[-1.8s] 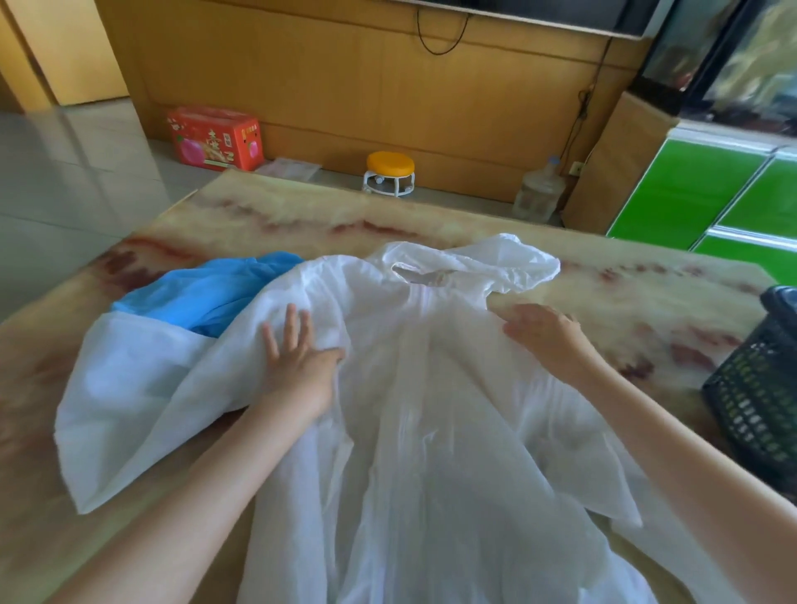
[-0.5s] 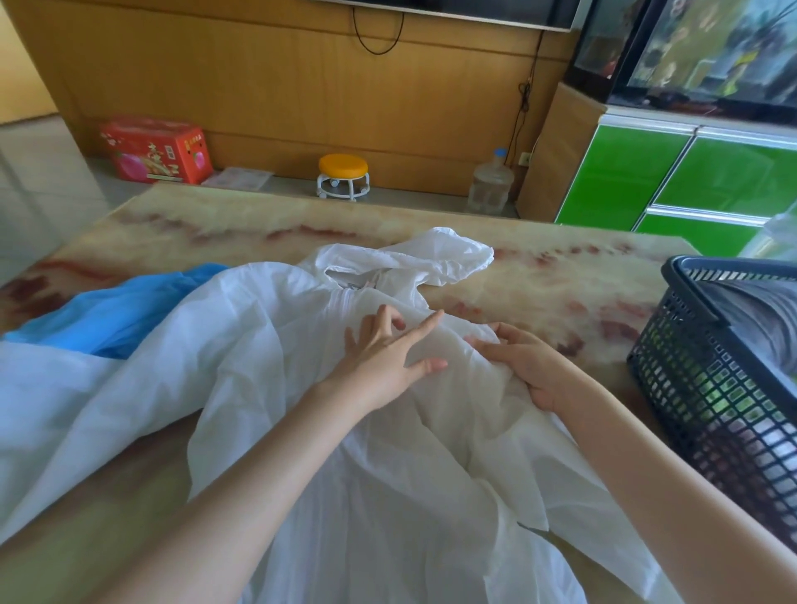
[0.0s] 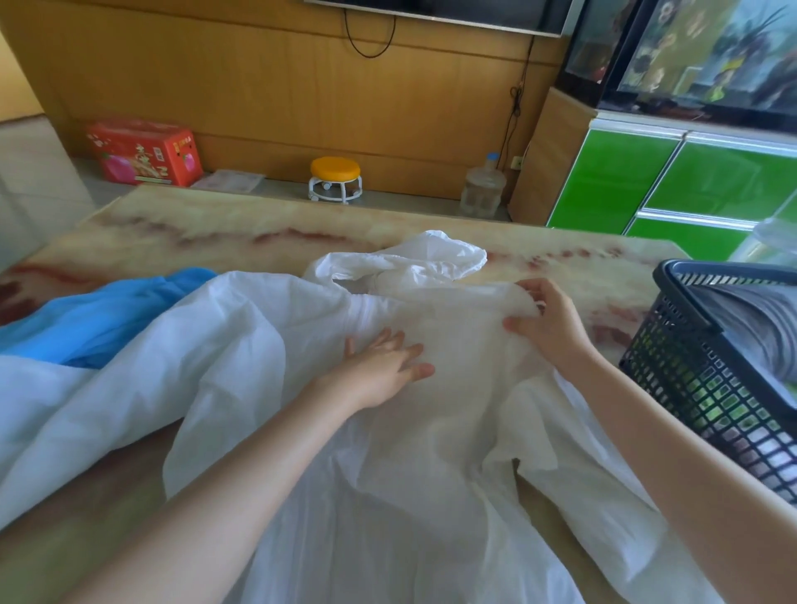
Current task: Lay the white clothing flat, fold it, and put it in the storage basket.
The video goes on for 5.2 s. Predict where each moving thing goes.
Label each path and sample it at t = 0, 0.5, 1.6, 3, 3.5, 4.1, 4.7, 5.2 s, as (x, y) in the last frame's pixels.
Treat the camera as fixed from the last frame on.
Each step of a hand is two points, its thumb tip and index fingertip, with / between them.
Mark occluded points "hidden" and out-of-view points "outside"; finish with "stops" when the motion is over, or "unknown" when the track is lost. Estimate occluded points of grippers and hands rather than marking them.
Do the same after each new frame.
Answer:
white hooded jacket: (374, 442) (397, 417) (397, 420) (380, 506) (390, 495) (383, 466) (391, 519) (371, 537)
left hand: (428, 364)/(423, 351) (438, 292)/(460, 281) (477, 353)/(473, 318) outside/(517, 578) (494, 526)/(490, 457) (487, 503)/(482, 452) (183, 564)/(159, 528) outside
right hand: (505, 326)/(513, 292) (512, 341)/(521, 347) (506, 390)/(530, 332) (658, 576)/(645, 528) (559, 436)/(606, 388) (621, 411)/(607, 410) (275, 489)/(270, 457) (214, 463)/(172, 465)

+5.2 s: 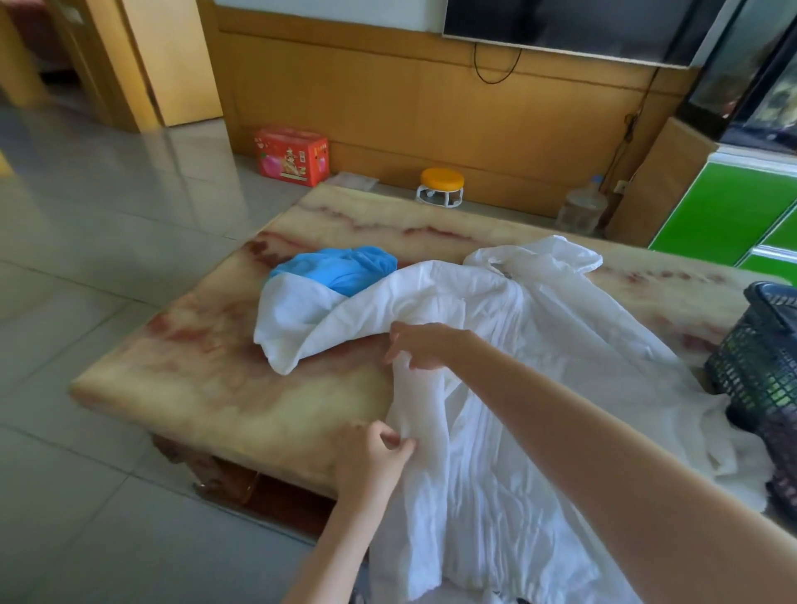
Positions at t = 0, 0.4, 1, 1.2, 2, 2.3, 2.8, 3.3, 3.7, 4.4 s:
white hooded jacket: (511, 417) (476, 407) (472, 402) (475, 388) (474, 366) (474, 370) (481, 381) (485, 380) (496, 368) (487, 361)
left hand: (414, 434)/(400, 443) (305, 395)/(301, 401) (316, 401)/(300, 387) (323, 366)/(315, 359) (351, 327)/(345, 322) (329, 357)/(339, 326) (393, 366)/(376, 334) (407, 334)/(396, 304) (433, 309)/(420, 298) (500, 296)/(493, 278)
right hand: (412, 360)/(384, 358) (355, 326)/(349, 320) (361, 351)/(348, 348) (370, 294)/(365, 282) (369, 235)/(369, 231) (371, 279)/(376, 227) (384, 310)/(374, 289) (451, 306)/(450, 296) (483, 311)/(481, 299) (564, 234)/(575, 254)

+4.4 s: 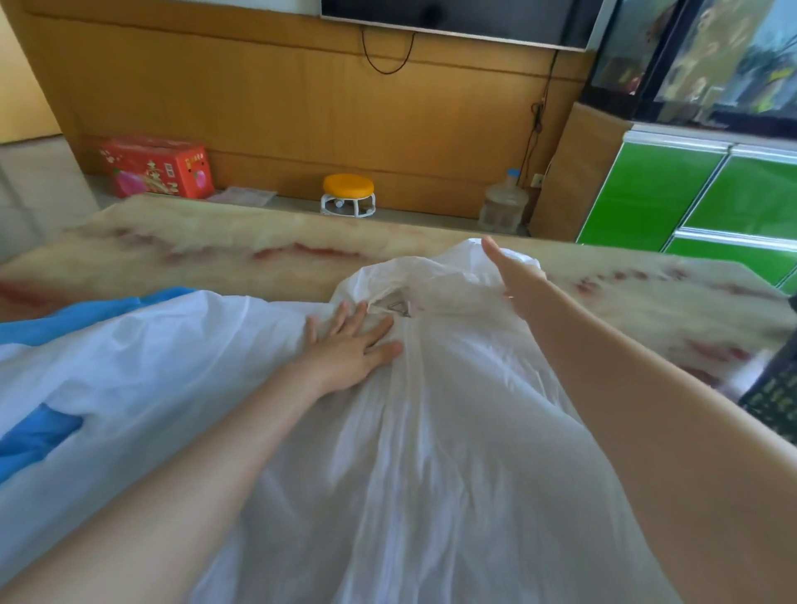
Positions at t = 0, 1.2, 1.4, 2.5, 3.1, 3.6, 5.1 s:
white hooded jacket: (398, 448) (395, 531) (406, 525) (393, 472) (376, 500) (380, 524) (378, 516)
left hand: (399, 347)/(390, 314) (356, 379)/(364, 399) (399, 401)/(376, 390) (338, 266)/(338, 248) (377, 397)/(356, 360) (376, 507)/(394, 475) (676, 509)/(679, 463)
right hand: (484, 235)/(505, 261) outside/(467, 535) (492, 448)/(532, 420) (499, 292)/(495, 274) (410, 449)/(429, 389) (416, 557)/(411, 530) (698, 424)/(684, 382)

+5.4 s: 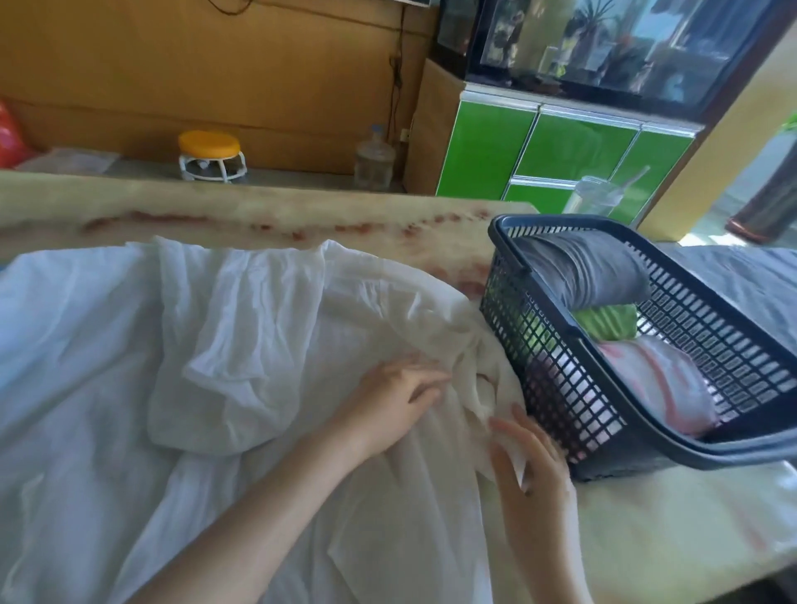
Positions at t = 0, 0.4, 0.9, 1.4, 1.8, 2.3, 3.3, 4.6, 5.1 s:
white hooded jacket: (230, 436) (234, 441) (235, 446) (214, 443) (217, 450) (220, 450) (240, 424) stops
left hand: (437, 380)/(454, 363) (467, 426)/(477, 387) (435, 327)/(470, 348) (369, 349)/(315, 311) (364, 358)/(355, 342) (360, 338)/(289, 290) (224, 262)/(211, 249) (188, 296)/(186, 279) (156, 302)/(172, 285)
right hand: (486, 446)/(483, 422) (493, 444)/(512, 435) (499, 284)/(487, 292) (382, 310)/(363, 298) (379, 377)/(376, 353) (335, 327)/(315, 298) (376, 259)/(401, 269) (435, 372)/(445, 362) (460, 361)/(453, 358)

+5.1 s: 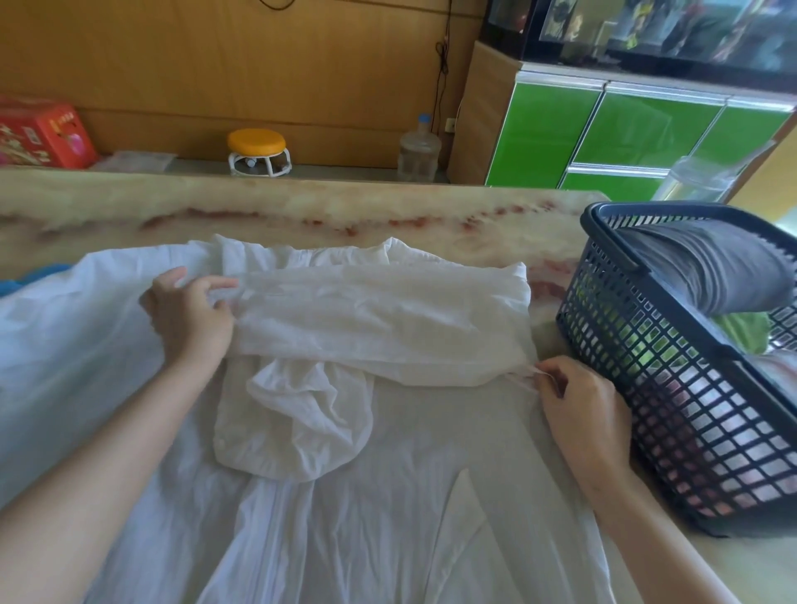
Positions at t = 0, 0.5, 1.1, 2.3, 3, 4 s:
white hooded jacket: (299, 442) (298, 441) (302, 435) (300, 435) (312, 439) (307, 406)
left hand: (213, 303)/(227, 285) (472, 375)/(478, 359) (468, 363)/(468, 332) (490, 358)/(469, 312) (332, 318)/(313, 279) (229, 335)/(234, 316)
right hand: (544, 376)/(535, 372) (544, 385)/(544, 386) (515, 383)/(502, 364) (502, 257)/(503, 251) (440, 315)/(454, 281) (232, 326)/(275, 325)

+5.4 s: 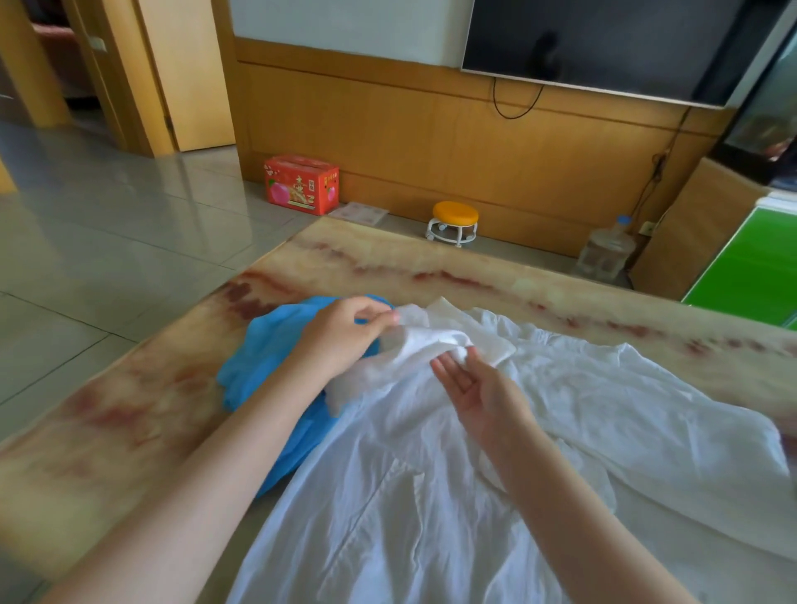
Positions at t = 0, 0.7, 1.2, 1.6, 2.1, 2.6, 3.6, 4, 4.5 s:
white hooded jacket: (523, 479) (540, 487) (542, 484) (541, 479) (534, 473) (522, 471) (517, 466) (530, 472) (525, 470)
left hand: (396, 309)/(395, 311) (474, 376)/(465, 376) (426, 384)/(424, 338) (442, 392)/(437, 410) (435, 394)/(431, 379) (398, 400)/(400, 391) (371, 390)/(394, 379) (459, 422)/(453, 411) (423, 401)/(444, 395)
right hand: (456, 351)/(449, 350) (493, 407)/(500, 381) (629, 380)/(587, 372) (585, 450)/(572, 437) (433, 348)/(442, 325) (416, 312)/(415, 321) (424, 287)/(428, 287) (519, 364)/(532, 355) (536, 356)/(547, 338)

